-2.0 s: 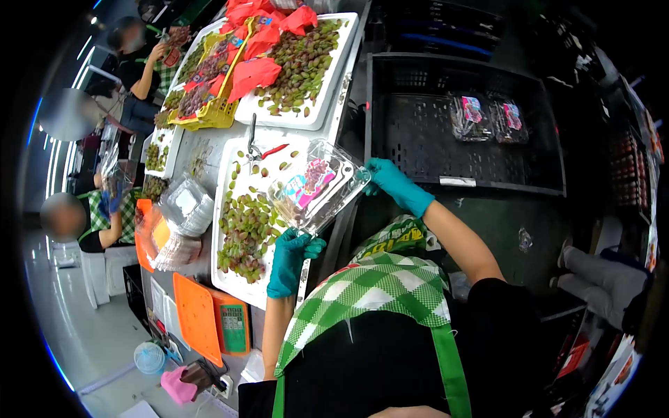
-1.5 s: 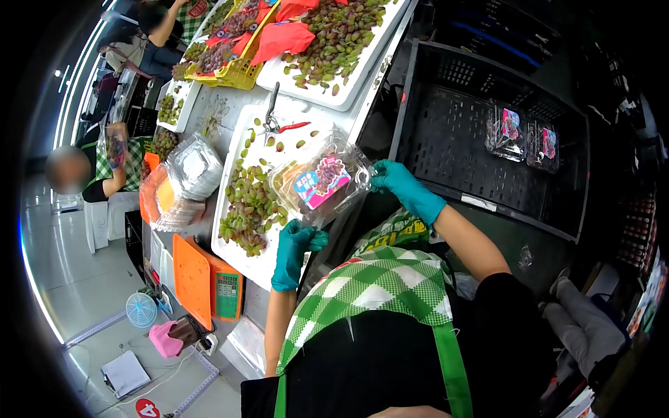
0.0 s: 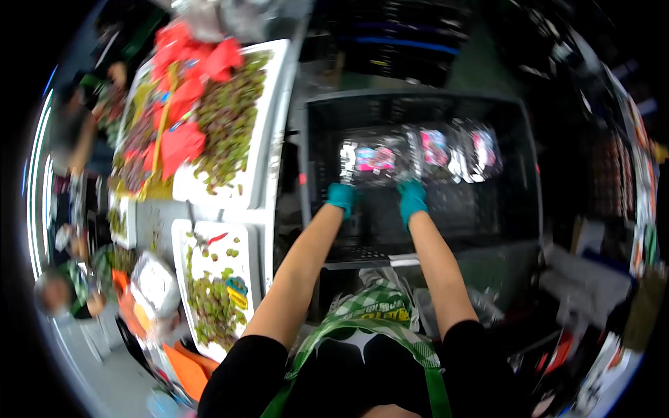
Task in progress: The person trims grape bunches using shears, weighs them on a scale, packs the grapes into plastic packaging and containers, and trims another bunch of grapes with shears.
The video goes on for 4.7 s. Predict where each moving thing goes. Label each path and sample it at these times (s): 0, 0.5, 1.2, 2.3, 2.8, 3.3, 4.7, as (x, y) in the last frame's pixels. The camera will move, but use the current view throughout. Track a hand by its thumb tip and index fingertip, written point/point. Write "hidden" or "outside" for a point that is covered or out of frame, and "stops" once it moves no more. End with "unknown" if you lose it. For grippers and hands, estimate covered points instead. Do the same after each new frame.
bunch of purple grapes: (133, 177) (133, 177) (133, 177) (128, 179) (123, 181) (114, 171) (196, 269)
red paper wrapper with cartoon label: hidden hidden (97, 239) (142, 188) (131, 188) (104, 183) (162, 310)
left hand: (353, 185)/(358, 183) (271, 289)/(265, 275) (196, 308)/(191, 299) (180, 262)/(176, 255) (139, 218)/(135, 211) (97, 187)/(109, 168) (189, 320)/(194, 324)
right hand: (406, 179)/(404, 177) (243, 214)/(235, 200) (158, 363)/(148, 366) (141, 185)/(125, 183) (134, 182)/(124, 175) (112, 177)/(97, 162) (170, 254)/(172, 257)

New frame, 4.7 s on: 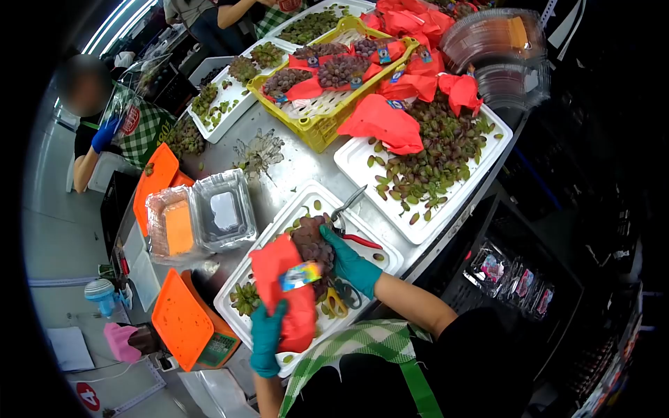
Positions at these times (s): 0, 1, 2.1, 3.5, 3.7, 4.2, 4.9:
bunch of purple grapes: (313, 249) (301, 276) (301, 276) (287, 283) (280, 283) (282, 277) (276, 286)
red paper wrapper with cartoon label: (284, 291) (391, 116) (411, 73) (384, 97) stops
red paper wrapper: (383, 123) (393, 126) (449, 90) (416, 113) stops
scissors with yellow and teal handles: (336, 296) (336, 296) (336, 296) (336, 296) (336, 296) (336, 296) (347, 272)
pruning shears with red and silver handles: (341, 223) (341, 223) (341, 223) (341, 223) (332, 230) (318, 236) (266, 267)
left hand: (283, 304)/(280, 307) (316, 199)/(303, 174) (245, 257)/(238, 247) (251, 288)/(268, 264) (245, 289)/(263, 263) (252, 287)/(263, 269) (265, 307)/(242, 279)
right hand: (323, 227)/(309, 224) (375, 122)/(361, 99) (407, 75)/(403, 58) (284, 251)/(278, 221) (346, 241)/(320, 202) (347, 244)/(330, 209) (348, 286)/(339, 257)

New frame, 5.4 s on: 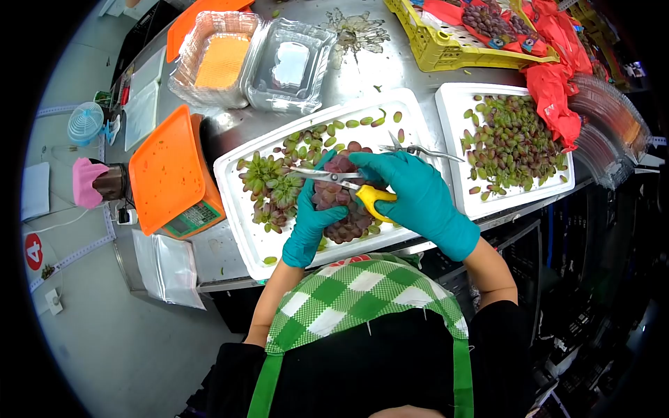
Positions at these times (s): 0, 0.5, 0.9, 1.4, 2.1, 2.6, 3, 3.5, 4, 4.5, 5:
bunch of purple grapes: (345, 195) (349, 190) (352, 204) (354, 192) (352, 194) (360, 196) (358, 205) (358, 204) (361, 203) (348, 177) (338, 186)
scissors with yellow and teal handles: (361, 189) (382, 163) (338, 190) (379, 116) (375, 167) (387, 141) (344, 175) (360, 162) (362, 153) (391, 158) (365, 149)
left hand: (347, 209)/(330, 165) (342, 206)/(329, 161) (352, 217)/(347, 182) (348, 205)/(342, 162) (351, 214)/(328, 156) (354, 209)/(342, 165) (362, 199)/(350, 168) (366, 203)/(351, 166) (363, 200)/(351, 164) (294, 163)/(319, 144) (296, 170)/(333, 154)
right hand: (367, 192)/(359, 159) (378, 170)/(368, 128) (356, 187)/(332, 167) (385, 118)/(371, 84) (372, 171)/(357, 140) (388, 156)/(380, 134) (359, 179)/(342, 148) (362, 162)/(356, 130) (353, 161)/(352, 144) (371, 166)/(376, 148) (361, 161)/(358, 116)

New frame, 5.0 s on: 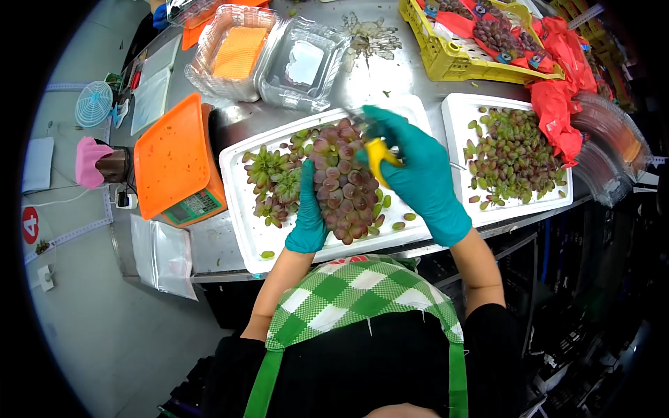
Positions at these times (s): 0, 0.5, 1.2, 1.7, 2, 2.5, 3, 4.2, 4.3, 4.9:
bunch of purple grapes: (344, 181) (344, 196) (324, 179) (335, 180) (341, 182) stops
scissors with yellow and teal handles: (374, 146) (334, 170) (381, 180) (369, 195) (359, 191) (359, 193) (366, 186) (353, 186) (375, 178) (380, 175)
left hand: (305, 162)/(341, 151) (311, 170)/(338, 164) (281, 165)/(321, 148) (297, 168)/(326, 155) (301, 168)/(322, 156) (303, 169)/(331, 156) stops
right hand: (370, 157)/(371, 113) (344, 172)/(320, 151) (375, 198)/(373, 156) (364, 203)/(361, 160) (366, 196)/(357, 162) (368, 193)/(359, 161) (366, 192)/(366, 150) (356, 194)/(358, 160) (361, 184)/(368, 153) (371, 184)/(380, 148)

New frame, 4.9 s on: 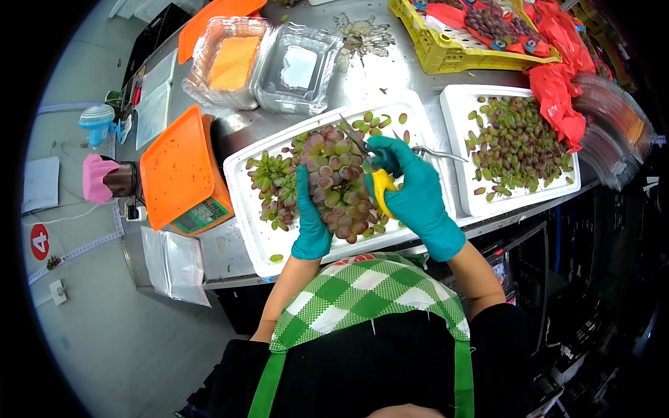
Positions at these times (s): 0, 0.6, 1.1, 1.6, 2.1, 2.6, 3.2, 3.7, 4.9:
bunch of purple grapes: (341, 184) (345, 191) (350, 191) (349, 189) (354, 189) (351, 185) (347, 186) (345, 186) (353, 192)
scissors with yellow and teal handles: (375, 172) (372, 167) (348, 190) (357, 172) (356, 173) (377, 153) (389, 182) (398, 189) (396, 181)
left hand: (301, 171)/(327, 157) (309, 172)/(334, 161) (314, 176)/(335, 163) (308, 168)/(332, 157) (323, 168)/(347, 160) (311, 163)/(336, 152) (306, 164)/(336, 153) (304, 163)/(337, 151) (319, 165)/(355, 158)
right hand: (367, 181)/(373, 145) (374, 169)/(363, 143) (363, 189)/(339, 160) (372, 176)/(356, 140) (365, 175)/(359, 144) (385, 161)/(378, 125) (399, 184)/(382, 149) (427, 175)/(393, 154) (414, 176)/(382, 153)

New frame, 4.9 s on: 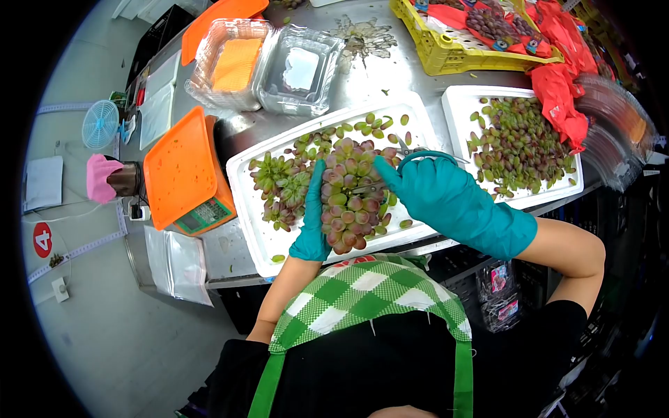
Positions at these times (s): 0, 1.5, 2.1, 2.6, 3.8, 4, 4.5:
scissors with yellow and teal handles: (395, 182) (403, 185) (407, 196) (413, 208) (400, 198) stops
left hand: (320, 166)/(356, 159) (314, 168)/(348, 158) (311, 172)/(343, 160) (309, 175)/(344, 162) (323, 173)/(348, 160) (320, 175)/(346, 160) (312, 177)/(341, 162)
right hand: (413, 177)/(381, 154) (433, 176)/(406, 151) (429, 191)/(425, 174) (422, 212)/(411, 191) (425, 195)/(417, 178) (424, 200)/(417, 178) (434, 197)/(428, 180)

